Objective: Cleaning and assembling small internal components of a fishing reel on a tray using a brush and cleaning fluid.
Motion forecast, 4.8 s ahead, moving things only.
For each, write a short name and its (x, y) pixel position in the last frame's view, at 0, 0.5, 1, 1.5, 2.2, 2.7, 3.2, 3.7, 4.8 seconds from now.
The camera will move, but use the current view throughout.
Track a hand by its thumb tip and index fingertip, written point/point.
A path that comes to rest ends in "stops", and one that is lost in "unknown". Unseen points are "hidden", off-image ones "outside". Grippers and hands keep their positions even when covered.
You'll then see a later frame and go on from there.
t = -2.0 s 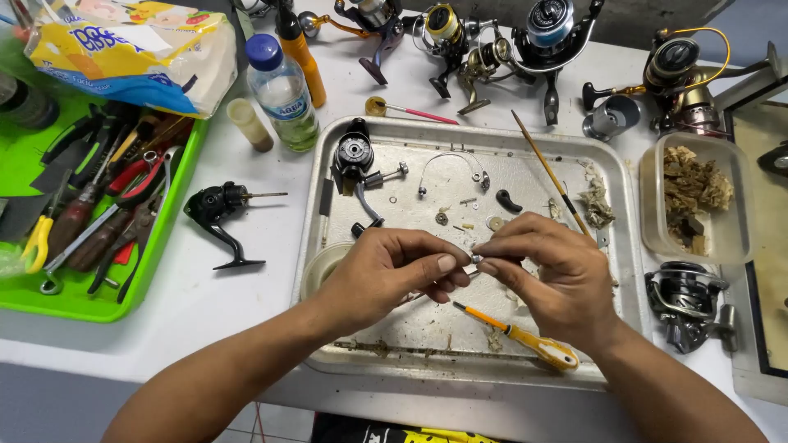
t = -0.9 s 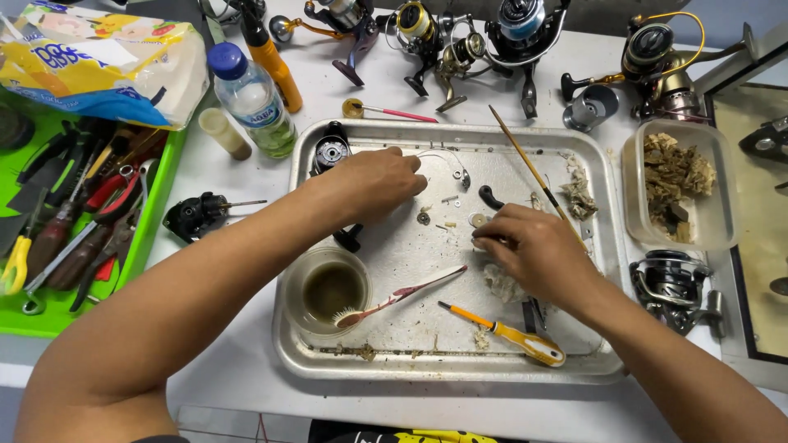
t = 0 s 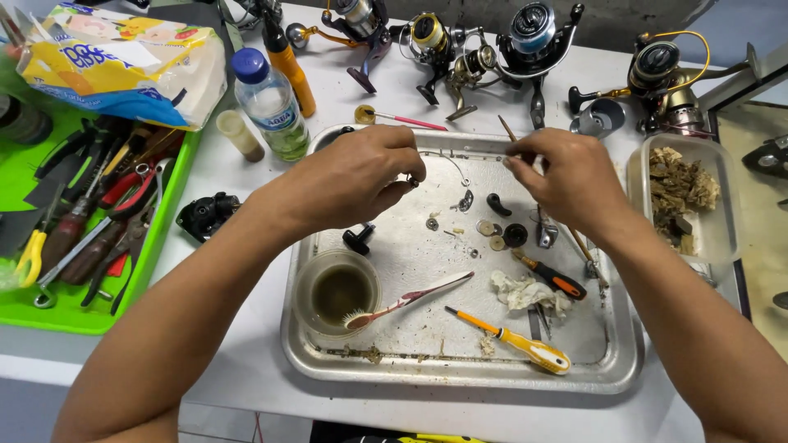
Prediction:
curved bail wire with chrome end fittings: (448, 165) (394, 207) (417, 210) (466, 256) (468, 268) (461, 272) (460, 269) (471, 256) (450, 224)
left hand: (406, 186)/(411, 178) (405, 188)/(414, 174) (437, 200)/(436, 181) (490, 232)/(483, 214) (495, 225)/(485, 214) (495, 229)/(485, 218) (494, 228)/(485, 219) (492, 229)/(488, 213) (460, 195)/(452, 196)
right hand: (509, 163)/(509, 151) (466, 159)/(470, 153) (477, 153)/(479, 149) (516, 238)/(517, 217) (514, 232)/(515, 215) (516, 223)/(512, 209) (514, 216)/(508, 209) (500, 226)/(509, 212) (506, 232)/(506, 215)

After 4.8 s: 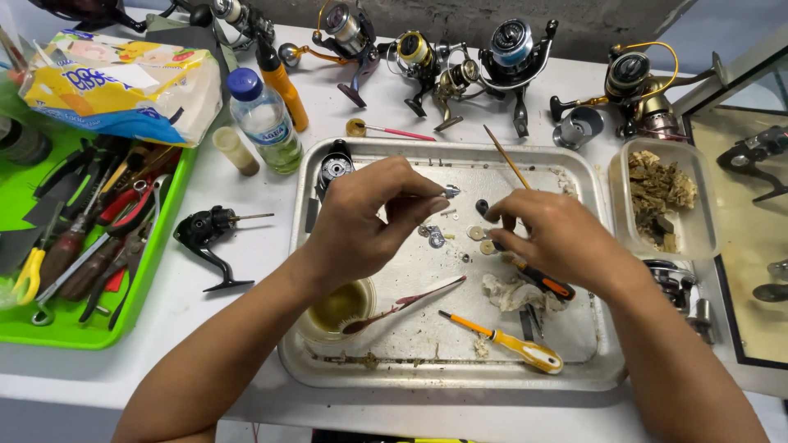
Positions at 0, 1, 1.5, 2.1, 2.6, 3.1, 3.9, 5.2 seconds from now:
curved bail wire with chrome end fittings: (426, 226) (413, 223) (421, 221) (427, 228) (443, 253) (446, 256) (443, 270) (446, 269)
small chrome line roller: hidden hidden hidden (475, 247) (487, 248) (474, 254) (468, 260) (470, 262)
left hand: (442, 202)/(435, 203) (423, 218)/(424, 216) (426, 220)/(424, 220) (435, 229)/(431, 229) (452, 254)/(445, 257) (450, 255)/(446, 262) (450, 259)/(451, 261) (448, 262)/(452, 261)
right hand: (492, 237)/(492, 221) (469, 263)/(473, 252) (482, 247)/(481, 240) (475, 249)/(474, 243) (484, 255)/(487, 239) (473, 257)/(477, 247) (463, 263)/(467, 250) (472, 265)/(475, 261)

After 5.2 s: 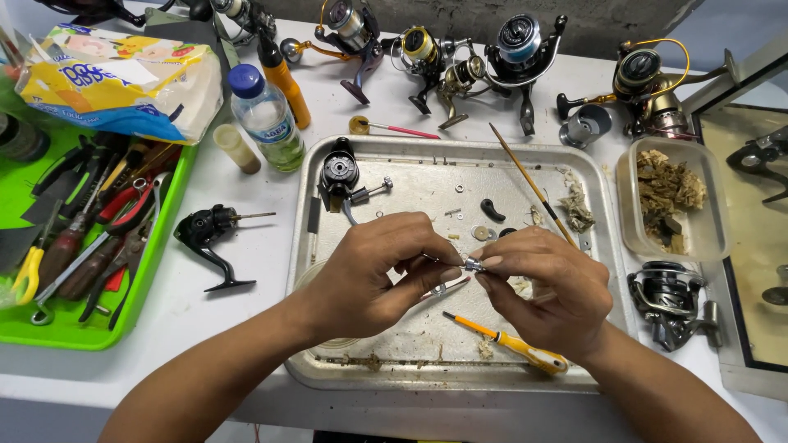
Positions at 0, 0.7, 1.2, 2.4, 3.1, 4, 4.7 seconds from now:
curved bail wire with chrome end fittings: (453, 273) (442, 271) (440, 274) (443, 271) (438, 263) (439, 267) (438, 273)
small chrome line roller: (478, 266) (495, 260) (499, 251) (489, 257) (477, 259) (471, 263) hidden
left hand: (456, 266)/(460, 265) (452, 258)/(453, 257) (450, 250)/(455, 249) (447, 263)/(441, 258) (458, 268)/(454, 264) (459, 270)/(455, 268) (443, 266)/(438, 261)
right hand: (479, 269)/(483, 265) (496, 268)/(504, 254) (505, 259)/(512, 243) (490, 265)/(491, 244) (479, 270)/(482, 253) (473, 268)/(472, 254) (477, 260)/(477, 248)

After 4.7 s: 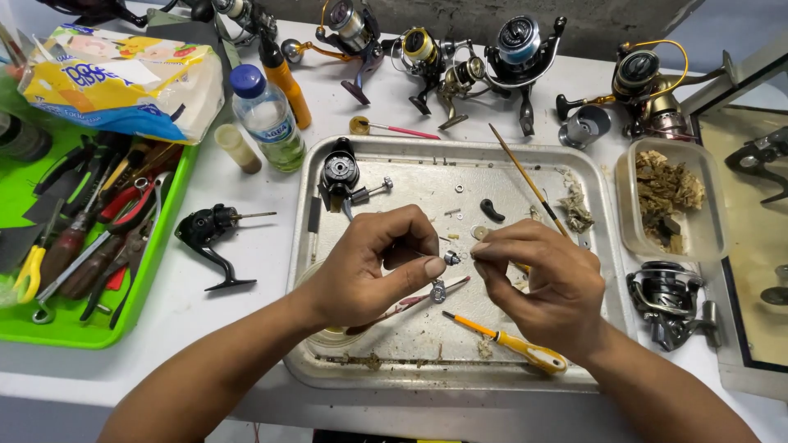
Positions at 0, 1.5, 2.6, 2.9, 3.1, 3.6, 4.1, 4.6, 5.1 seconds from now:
curved bail wire with chrome end fittings: (438, 273) (413, 311) (421, 311) (420, 311) (421, 314) (423, 319) (423, 318) (429, 320) (429, 320)
small chrome line roller: hidden (462, 255) (479, 273) (476, 273) (475, 277) (475, 286) (476, 288) (484, 295) (482, 295)
left hand: (443, 266)/(438, 261) (456, 264)/(469, 249) (472, 283)/(481, 268) (472, 284)/(478, 277) (471, 287)/(478, 280) (472, 297)/(484, 284) (472, 300)/(482, 286) (476, 304)/(485, 293) (475, 305)/(483, 294)
right hand: (477, 260)/(476, 248) (485, 263)/(481, 251) (483, 274)/(482, 272) (477, 287)/(487, 272) (503, 278)/(520, 278) (510, 277)/(508, 267) (510, 296)/(503, 286) (494, 300)/(495, 288) (489, 299)/(496, 287)

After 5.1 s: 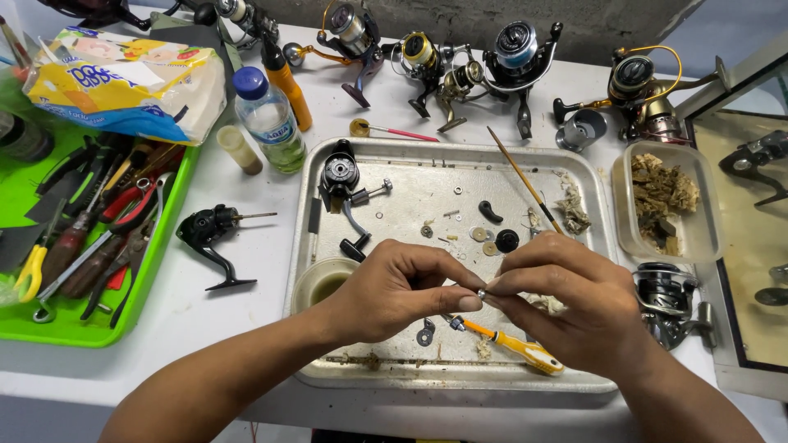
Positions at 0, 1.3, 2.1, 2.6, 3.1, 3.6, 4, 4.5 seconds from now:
curved bail wire with chrome end fittings: (430, 319) (444, 291) (443, 306) (438, 291) (434, 294) stops
left hand: (475, 303)/(483, 292) (478, 312)/(479, 294) (462, 287)/(473, 282) (471, 300)/(488, 275) (471, 294)/(484, 279) (474, 296)/(477, 290) (476, 308)/(484, 299) (475, 299)/(473, 297)
right hand: (488, 297)/(496, 286) (483, 301)/(496, 295) (493, 293)/(509, 288) (490, 289)/(508, 279) (487, 289)/(477, 278) (485, 297)/(485, 281) (486, 312)/(484, 292) (483, 311)/(486, 287)

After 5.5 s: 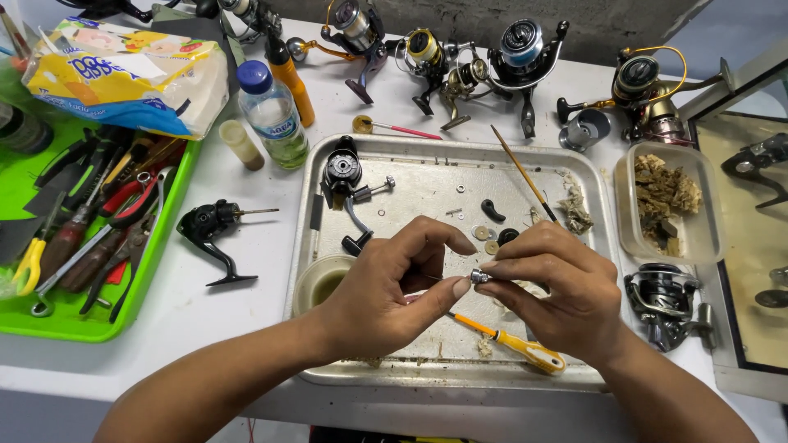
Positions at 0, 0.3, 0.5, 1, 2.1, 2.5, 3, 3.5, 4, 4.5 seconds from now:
curved bail wire with chrome end fittings: (431, 281) (432, 280) (432, 281) (434, 282) (438, 289) (438, 289) (437, 286) (437, 288) (437, 283) (429, 255)
small chrome line roller: (481, 277) (479, 278) (478, 278) (478, 281) (481, 290) (481, 289) (480, 285) (480, 288) (478, 282) (451, 250)
left hand: (465, 285)/(468, 254) (465, 286)/(470, 253) (465, 286)/(469, 253) (464, 288)/(470, 254) (466, 296)/(475, 257) (467, 295)/(476, 257) (465, 292)/(474, 254) (465, 296)/(476, 258) (467, 290)/(476, 252) (434, 250)/(443, 222)
right hand: (479, 289)/(488, 268) (474, 289)/(486, 268) (473, 296)/(485, 268) (477, 287)/(486, 269) (478, 299)/(487, 286) (465, 306)/(485, 282) (476, 292)/(486, 277) (477, 296)/(484, 285) (476, 289)/(479, 285) (472, 260)/(467, 246)

